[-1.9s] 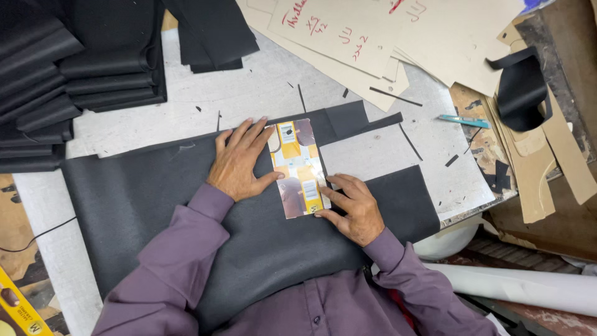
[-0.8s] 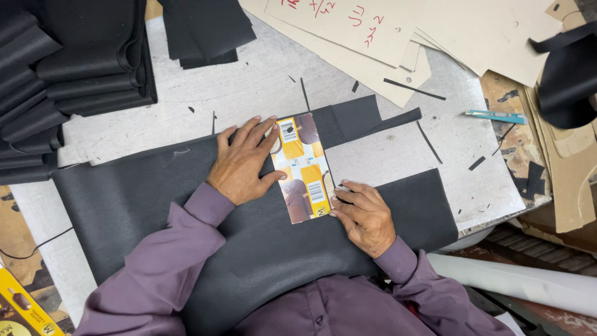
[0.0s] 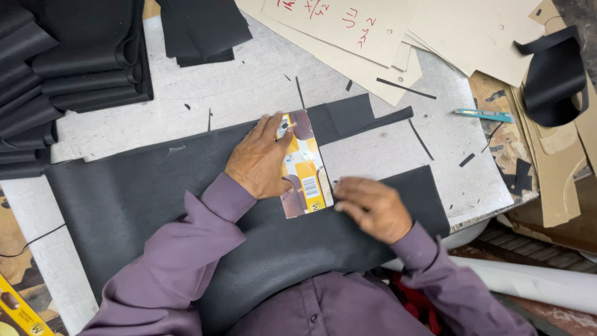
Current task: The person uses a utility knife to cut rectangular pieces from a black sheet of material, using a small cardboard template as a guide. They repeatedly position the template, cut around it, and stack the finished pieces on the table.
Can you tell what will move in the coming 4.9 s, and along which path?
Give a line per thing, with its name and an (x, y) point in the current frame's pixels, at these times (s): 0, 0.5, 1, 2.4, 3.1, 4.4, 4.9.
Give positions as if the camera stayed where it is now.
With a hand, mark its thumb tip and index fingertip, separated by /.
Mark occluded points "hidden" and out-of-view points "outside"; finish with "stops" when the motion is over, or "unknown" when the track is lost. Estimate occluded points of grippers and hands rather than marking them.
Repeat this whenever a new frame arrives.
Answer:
teal utility knife: (484, 115) (476, 117) (410, 157) (327, 185) (345, 223) (290, 237) (297, 239)
left hand: (286, 190)/(287, 129) (289, 193)/(298, 127) (286, 196)/(298, 124) (287, 195)/(298, 122) (291, 135)/(299, 126) (291, 126)/(296, 121) (281, 184)/(287, 130)
right hand: (339, 207)/(337, 193) (467, 120)/(469, 116) (417, 136)/(411, 134) (327, 186)/(325, 166) (346, 226)/(344, 208) (289, 237)/(284, 212) (299, 244)/(287, 221)

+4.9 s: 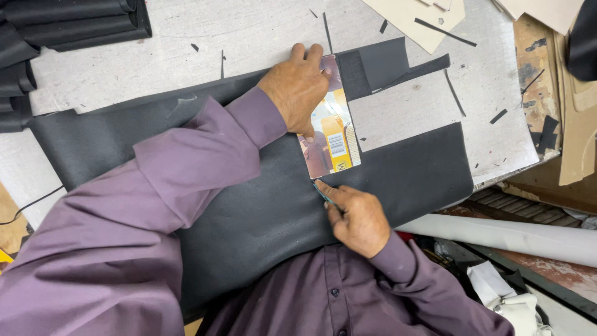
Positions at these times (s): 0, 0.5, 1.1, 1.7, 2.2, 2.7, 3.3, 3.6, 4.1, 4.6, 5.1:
small rectangular cardboard template: (323, 118) (322, 118) (325, 119) (251, 188) (265, 151) (267, 143) (267, 140) stops
teal utility knife: (328, 200) (356, 172) (411, 154) (320, 60) outside (331, 188) (330, 191) (330, 191) (330, 191) (312, 77) (265, 73)
black rectangular piece: hidden hidden hidden (320, 122) (331, 8) (337, 9) stops
left hand: (305, 141)/(312, 80) (305, 139)/(324, 70) (309, 136)/(329, 58) (211, 210)/(232, 200) (256, 196)/(271, 178) (248, 166)/(231, 103) (243, 148)/(229, 92) (243, 147)/(233, 97) (240, 144)/(246, 108) (246, 141)/(249, 105) (257, 148)/(258, 112)
right hand: (329, 206)/(316, 181) (342, 183)/(317, 176) (403, 164)/(381, 152) (316, 97)/(311, 56) outside (295, 190)/(287, 168) (298, 187)/(297, 168) (300, 185)/(297, 167) (298, 187)/(295, 168) (301, 83)/(284, 81) (245, 90)/(226, 78)

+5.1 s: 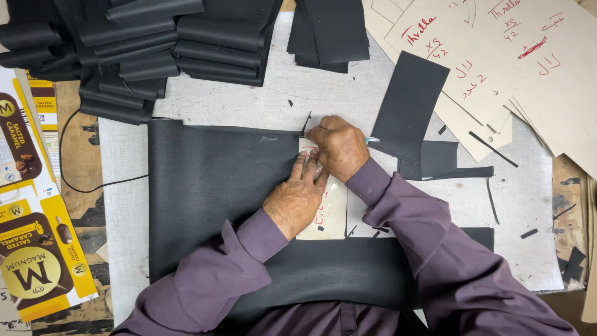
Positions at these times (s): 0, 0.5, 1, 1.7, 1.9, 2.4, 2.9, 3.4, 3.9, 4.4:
small rectangular cardboard template: (322, 189) (323, 194) (321, 193) (318, 188) (319, 188) (321, 191) (322, 194) (324, 195) (330, 194) (343, 247)
teal utility knife: (341, 138) (407, 166) (352, 234) (300, 150) (300, 163) (298, 257) (327, 268) (335, 250) (390, 227) (330, 167)
left hand: (312, 195)/(322, 166) (311, 193)/(330, 161) (316, 147)/(341, 155) (318, 147)/(338, 153) (317, 146)/(340, 154) (333, 155)/(331, 150) (304, 209)/(339, 153) (305, 209)/(338, 154) (309, 210)/(342, 155) (314, 214)/(292, 137)
right hand: (320, 146)/(309, 133) (381, 162)/(369, 150) (342, 237)/(338, 206) (297, 158)/(301, 138) (297, 171)/(301, 154) (295, 258)/(298, 235) (317, 261)/(306, 242) (319, 256)/(303, 241) (389, 231)/(384, 219) (321, 174)/(338, 158)

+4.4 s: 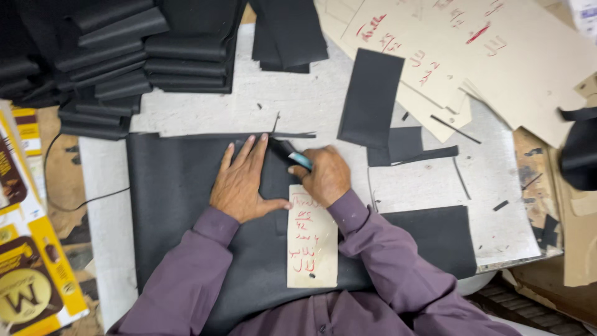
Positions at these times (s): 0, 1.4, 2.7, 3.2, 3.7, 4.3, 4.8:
small rectangular cardboard template: (312, 236) (312, 236) (293, 247) (229, 208) (234, 197) (236, 191) (237, 190)
teal utility knife: (302, 161) (414, 64) (339, 195) (272, 201) (273, 246) stops
black rectangular piece: (371, 98) (351, 95) hidden hidden hidden hidden hidden
black rectangular piece: (289, 168) (366, 79) (297, 43) stops
left hand: (290, 207)/(261, 137) (342, 69)/(341, 57) (220, 210)/(188, 164) (217, 235)/(195, 179) (233, 200)/(231, 152) (236, 193)/(235, 154) (235, 191)/(238, 165)
right hand: (295, 169)/(308, 153) (373, 73)/(389, 45) (322, 208)/(312, 198) (255, 203)/(264, 182) (254, 243)/(258, 214) (261, 238)/(262, 221) (260, 238)/(261, 222)

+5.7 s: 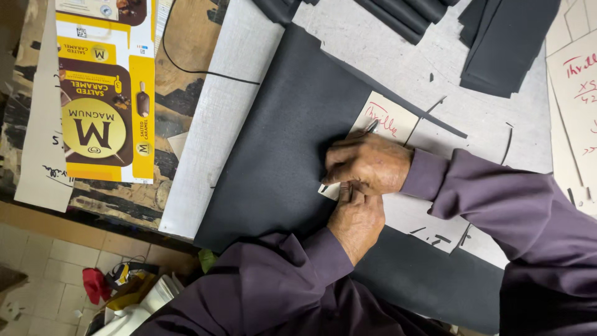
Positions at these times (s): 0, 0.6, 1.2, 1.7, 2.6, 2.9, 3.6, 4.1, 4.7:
small rectangular cardboard template: (368, 151) (366, 156) (368, 152) (368, 156) (370, 154) (370, 156) (355, 196) (353, 206) (353, 206)
teal utility knife: (354, 147) (362, 119) (448, 62) (414, 97) (355, 217) (377, 230) (437, 181) (432, 154) (543, 146)
black rectangular piece: hidden hidden hidden hidden hidden hidden (393, 131) (398, 142) (484, 136)
left hand: (373, 211)/(368, 182) (371, 210)/(371, 179) (366, 182)/(374, 163) (360, 164)/(380, 139) (339, 167)/(399, 133) (340, 170)/(396, 136) (348, 159)/(397, 141) (314, 170)/(347, 104) (337, 177)/(361, 120)
right hand: (347, 187)/(324, 184) (348, 163)/(334, 157) (417, 74)/(405, 65) (399, 106)/(395, 94) (337, 212)/(330, 196) (357, 231)/(352, 205) (421, 159)/(434, 145) (395, 151)/(405, 157) (504, 134)/(513, 136)

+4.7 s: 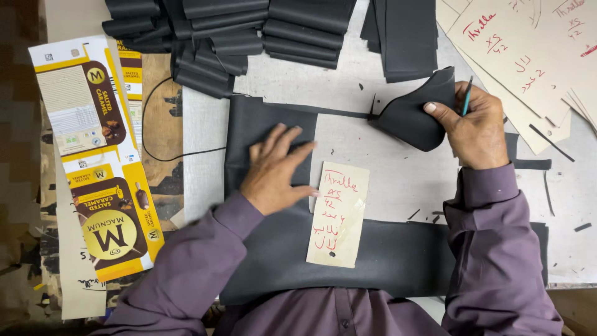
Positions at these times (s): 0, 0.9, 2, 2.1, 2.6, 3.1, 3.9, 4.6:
small rectangular cardboard template: (338, 215) (331, 223) (281, 175) (282, 174) (287, 168) (286, 164) stops
teal utility knife: (465, 103) (374, 171) (318, 109) (328, 93) (325, 127) (327, 127) (319, 127) (319, 127)
black rectangular piece: (416, 114) (407, 90) stops
left hand: (316, 195)/(314, 142) (264, 174)/(228, 136) (308, 234)/(275, 185) (315, 228)/(276, 186) (311, 211)/(286, 179) (308, 203)/(288, 176) (309, 200)/(285, 171) (312, 197)/(293, 168)
right hand: (432, 106)/(440, 105) (359, 196)/(361, 170) (301, 137)/(309, 112) (308, 118)/(320, 94) (321, 125)/(307, 120) (323, 115)/(314, 102) (319, 119)/(307, 117) (319, 123)/(306, 115)

